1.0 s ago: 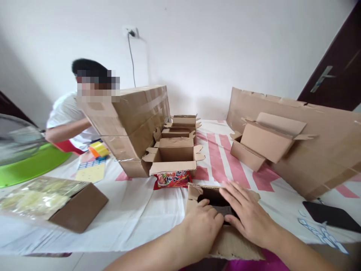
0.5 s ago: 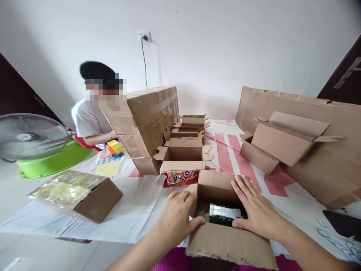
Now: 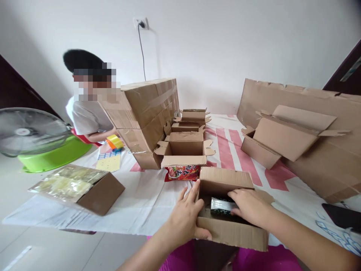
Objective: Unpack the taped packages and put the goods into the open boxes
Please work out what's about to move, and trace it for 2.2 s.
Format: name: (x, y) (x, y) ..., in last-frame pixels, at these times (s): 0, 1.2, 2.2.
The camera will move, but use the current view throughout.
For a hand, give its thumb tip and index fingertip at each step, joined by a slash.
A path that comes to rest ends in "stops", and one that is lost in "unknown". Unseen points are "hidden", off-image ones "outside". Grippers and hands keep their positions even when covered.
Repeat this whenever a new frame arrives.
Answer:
open cardboard box: (228, 211) hidden (180, 192)
green and white toothpaste tube: (223, 207) (276, 201) (244, 146)
right hand: (236, 212)/(230, 202) (289, 209)/(275, 205) (262, 151)/(258, 142)

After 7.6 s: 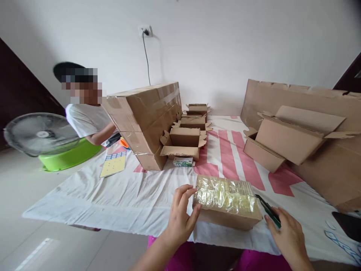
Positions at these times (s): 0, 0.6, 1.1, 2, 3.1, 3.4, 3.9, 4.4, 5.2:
cardboard box with yellow tape: (227, 202) (228, 203) (227, 203) (225, 207) (229, 206) (227, 207) (228, 210) (228, 205) (234, 208)
green utility knife: (269, 212) (266, 211) (265, 210) (267, 218) (270, 209) (265, 193) (256, 204) (270, 201) (289, 196)
left hand: (196, 202)/(195, 191) (202, 202)/(198, 194) (205, 204)/(202, 193) (212, 210)/(207, 195) (204, 211)/(205, 205) (204, 213)/(206, 215) (206, 214)/(207, 216) (210, 218)/(212, 218) (196, 210)/(202, 218)
right hand: (268, 215)/(271, 209) (267, 217)/(271, 208) (267, 217)/(271, 208) (268, 218)/(271, 209) (273, 213)/(272, 203) (273, 200)/(262, 184) (283, 211)/(253, 201) (307, 215)/(267, 198) (319, 195)/(285, 191)

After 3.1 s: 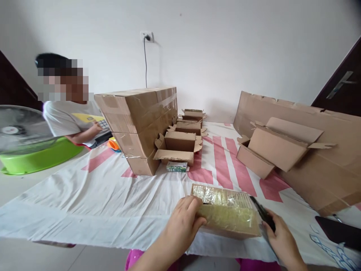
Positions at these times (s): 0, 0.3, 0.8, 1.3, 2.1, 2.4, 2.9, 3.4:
cardboard box with yellow tape: (225, 212) (222, 210) (224, 213) (226, 208) (230, 211) (230, 213) (230, 213) (228, 202)
green utility knife: (263, 214) (263, 198) (254, 210) (266, 206) (282, 200) (277, 194) (275, 233) (275, 233)
left hand: (201, 218)/(202, 211) (201, 219)/(204, 221) (203, 220)/(205, 223) (207, 224)/(210, 224) (193, 216)/(198, 225) (218, 243)/(209, 233) (220, 238)/(226, 231) (196, 231)/(200, 226)
right hand: (266, 218)/(264, 209) (268, 204)/(257, 188) (278, 215)/(250, 206) (299, 218)/(262, 202) (308, 199)/(278, 196) (280, 200)/(275, 190) (266, 210)/(260, 200) (234, 221)/(237, 215)

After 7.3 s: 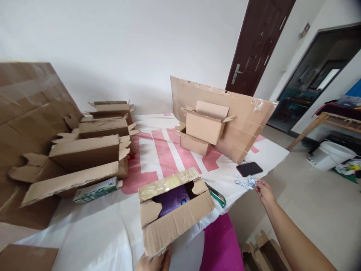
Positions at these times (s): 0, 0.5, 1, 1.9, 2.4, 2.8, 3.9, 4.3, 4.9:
cardboard box with yellow tape: hidden hidden (178, 206) (175, 199) (174, 215) (176, 208) (175, 209) (175, 211) (159, 201)
purple tissue pack: (173, 200) (173, 200) (173, 200) (173, 200) (173, 200) (164, 212) (159, 217) (158, 221) (237, 179)
right hand: (255, 178)/(255, 178) (247, 174)/(248, 175) (229, 173)/(226, 171) (180, 190)/(181, 167) (183, 204)/(180, 178) (176, 211)/(169, 196) (168, 219)/(169, 198) (163, 229)/(168, 204) (241, 184)/(244, 170)

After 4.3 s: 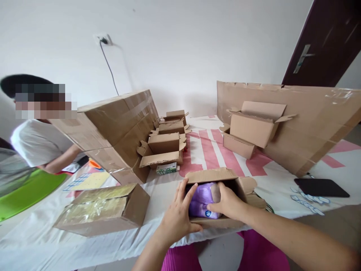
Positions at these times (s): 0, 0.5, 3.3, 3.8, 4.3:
cardboard box with yellow tape: (217, 200) (204, 187) (168, 175) stops
purple tissue pack: (204, 200) (291, 186) (216, 179) (198, 209) (178, 204)
left hand: (200, 230)/(196, 185) (180, 206)/(185, 206) (206, 196)/(196, 174) (190, 228)/(180, 199) unknown
right hand: (208, 208)/(212, 191) (296, 192)/(303, 178) unknown

